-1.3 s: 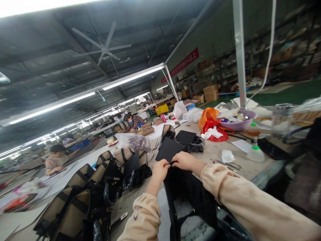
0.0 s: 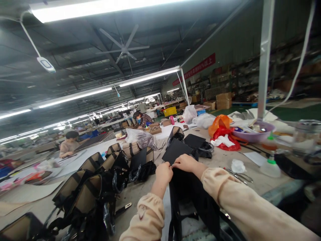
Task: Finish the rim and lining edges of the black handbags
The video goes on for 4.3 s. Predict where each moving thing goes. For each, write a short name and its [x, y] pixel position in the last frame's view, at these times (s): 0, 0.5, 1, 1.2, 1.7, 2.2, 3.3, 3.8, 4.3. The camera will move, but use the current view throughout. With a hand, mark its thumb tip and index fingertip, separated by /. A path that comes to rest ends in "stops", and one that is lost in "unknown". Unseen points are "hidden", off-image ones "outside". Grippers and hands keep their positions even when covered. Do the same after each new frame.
black handbag with black lining: [190, 194] [193, 194] [194, 196] [192, 197] [192, 197] [192, 198] [191, 199] [191, 205] [175, 195]
left hand: [171, 166]/[170, 169] [171, 166]/[170, 170] [171, 167]/[170, 169] [172, 166]/[169, 171] [172, 167]/[168, 171] [173, 168]/[167, 176] [171, 188]/[171, 200] outside [193, 240]/[191, 230]
right hand: [173, 165]/[175, 167] [180, 163]/[179, 165] [181, 165]/[181, 167] [181, 167]/[184, 167] [185, 172]/[194, 174] [195, 182]/[203, 188] [205, 190]/[217, 201] unknown

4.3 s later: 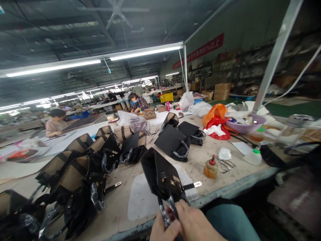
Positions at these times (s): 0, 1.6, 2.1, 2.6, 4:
black handbag with black lining: [163, 177] [160, 184] [157, 189] [158, 187] [155, 194]
left hand: [176, 218]/[175, 208] [144, 212]/[140, 202] [143, 200]/[140, 182] [141, 186]/[142, 176] [143, 187]/[143, 177]
right hand: [178, 219]/[173, 215] [174, 203]/[175, 192] [180, 216]/[177, 204] unknown

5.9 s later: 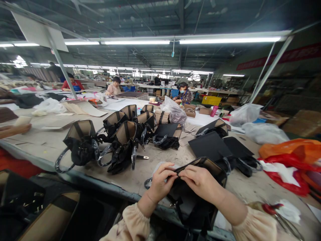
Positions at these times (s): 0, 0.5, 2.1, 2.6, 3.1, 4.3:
black handbag with black lining: [196, 194] [194, 191] [201, 190] [202, 197] [201, 201] [213, 227]
metal scissors: [287, 225] [287, 225] hidden [209, 186] [197, 180] [215, 203]
left hand: [175, 176]/[177, 176] [176, 175]/[175, 169] [179, 177]/[179, 172] [184, 182]/[185, 176] [185, 183]/[185, 177] [197, 197]/[197, 194]
right hand: [185, 177]/[180, 178] [192, 174]/[188, 172] unknown

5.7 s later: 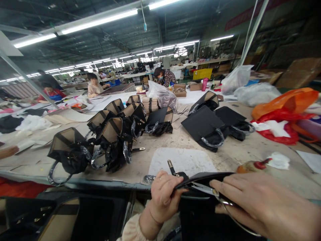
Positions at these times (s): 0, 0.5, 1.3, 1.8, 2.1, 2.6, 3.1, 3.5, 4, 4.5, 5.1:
black handbag with black lining: [208, 208] [210, 209] [211, 210] [212, 211] [211, 210] [209, 210] [210, 216] [210, 219] [209, 218] [209, 215] [209, 215]
metal scissors: hidden [210, 194] [203, 194] [196, 194] [195, 192] [195, 193] [196, 198] [197, 200] [197, 200] [197, 196] [196, 197]
left hand: [184, 188]/[185, 181] [184, 189]/[186, 181] [185, 188]/[187, 183] [182, 189]/[186, 185] [182, 188]/[185, 186] [182, 190]/[185, 191] [182, 193]/[187, 191] [184, 195]/[187, 192] [183, 193]/[187, 191] stops

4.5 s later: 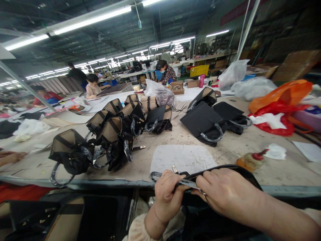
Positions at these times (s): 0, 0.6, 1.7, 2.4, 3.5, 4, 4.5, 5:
black handbag with black lining: [211, 204] [210, 204] [210, 207] [203, 205] [188, 162] [188, 159] [192, 159] [189, 162]
metal scissors: [198, 187] [197, 188] [196, 190] [214, 189] hidden hidden hidden hidden
left hand: [185, 184]/[189, 180] [186, 184]/[190, 182] [183, 188]/[189, 187] [182, 183]/[185, 181] [165, 151]/[163, 147] [165, 150]/[164, 148] [173, 156]/[173, 156] [171, 159]/[173, 157]
right hand: [197, 188]/[204, 188] [196, 189]/[204, 189] [193, 193]/[202, 193] [203, 204]/[212, 199] unknown

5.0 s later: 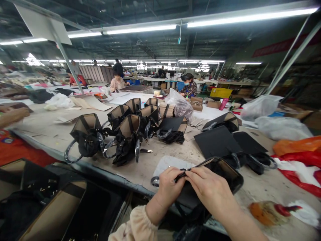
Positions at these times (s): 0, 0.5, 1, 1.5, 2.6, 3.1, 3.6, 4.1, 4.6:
right hand: [191, 177]/[186, 174] [190, 174]/[189, 178] [210, 201]/[218, 213] [194, 176]/[190, 172] [193, 174]/[188, 178] [194, 174]/[194, 177] [193, 176]/[185, 174] [194, 174]/[191, 178] [194, 177]/[192, 175]

